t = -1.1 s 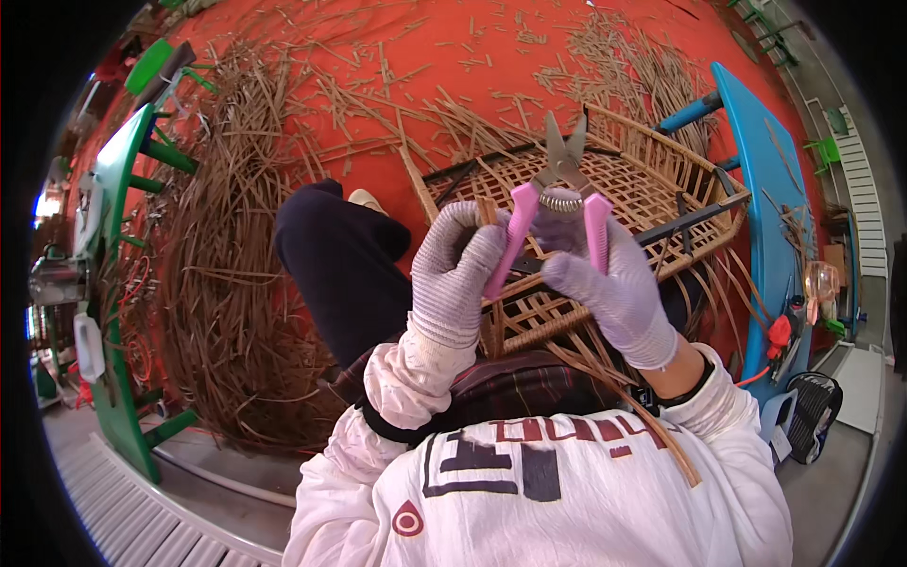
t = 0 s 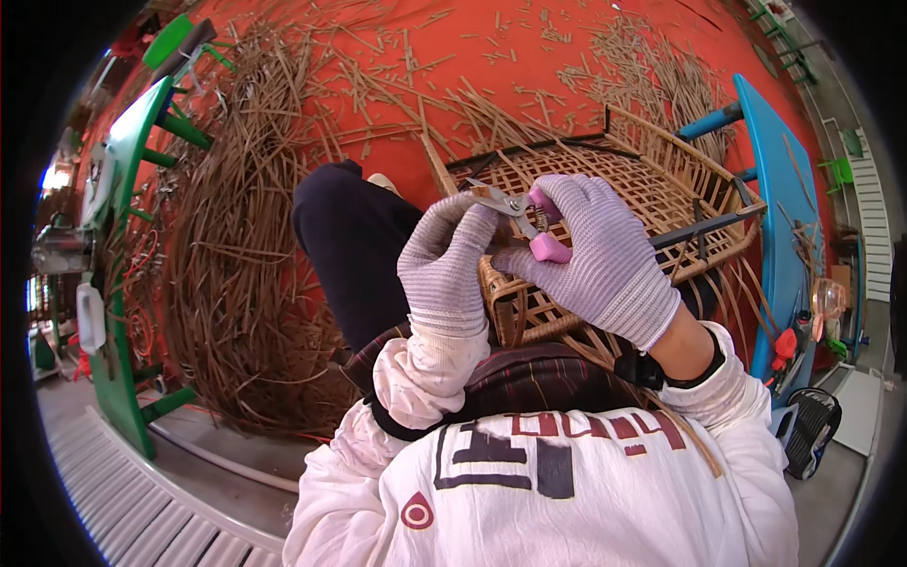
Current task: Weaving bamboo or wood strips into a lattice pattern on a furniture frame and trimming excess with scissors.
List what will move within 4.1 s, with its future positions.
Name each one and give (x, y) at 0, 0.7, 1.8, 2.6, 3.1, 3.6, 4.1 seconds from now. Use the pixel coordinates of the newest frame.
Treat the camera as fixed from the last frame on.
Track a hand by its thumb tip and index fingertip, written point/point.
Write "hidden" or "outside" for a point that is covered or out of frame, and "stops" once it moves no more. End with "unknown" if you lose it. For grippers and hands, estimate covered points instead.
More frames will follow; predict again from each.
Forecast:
pink-handled scissors: (522, 214) (612, 217) (844, 262) (786, 272) (786, 272) (786, 272) hidden
metal weaving tool with red ribbon: (785, 350) (785, 350) hidden (790, 320) (811, 258) (839, 274) (807, 243)
brown binding strip: (482, 194) (488, 238) hidden (487, 239) (441, 259) (461, 249) (464, 253)
left hand: (478, 213)/(480, 202) (477, 212)/(481, 199) (581, 176)/(574, 170) (490, 239)/(508, 243) (438, 263)/(460, 264) (453, 246)/(466, 245) (459, 256)/(473, 257)
right hand: (507, 265)/(548, 204) (574, 237)/(612, 197) (809, 287)/(808, 291) (780, 325)/(785, 332) (829, 257)/(821, 242) (845, 263)/(843, 256) (828, 230)/(807, 206)

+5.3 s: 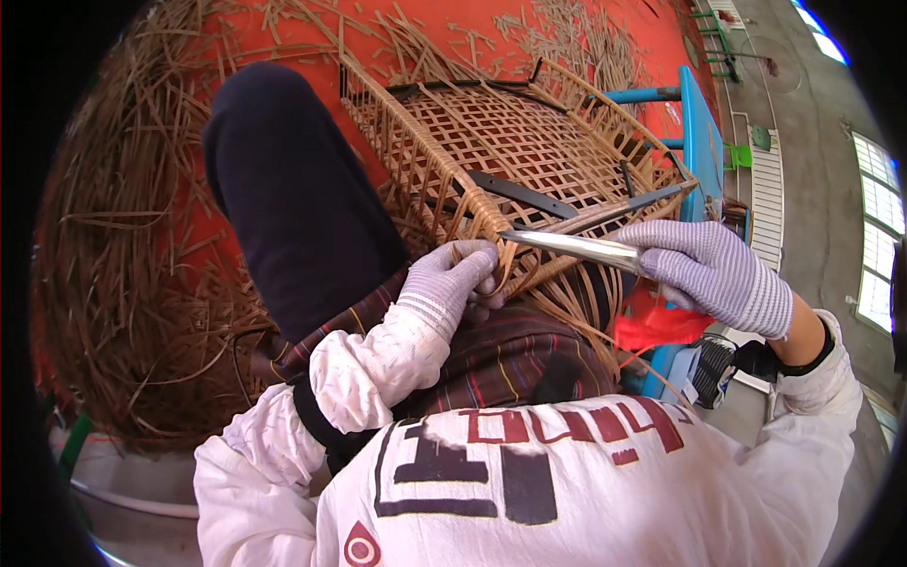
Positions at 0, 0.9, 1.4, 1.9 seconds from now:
metal weaving tool with red ribbon: (609, 254) (606, 221) (604, 251) (602, 228)
brown binding strip: (505, 261) (525, 249) (509, 253) (514, 250)
left hand: (488, 249)/(491, 263) (528, 264)/(511, 269) (520, 267)/(497, 263) (525, 265)/(500, 261)
right hand: (652, 254)/(625, 242) (653, 233)/(630, 215) (633, 272)/(606, 233) (645, 247)/(615, 211)

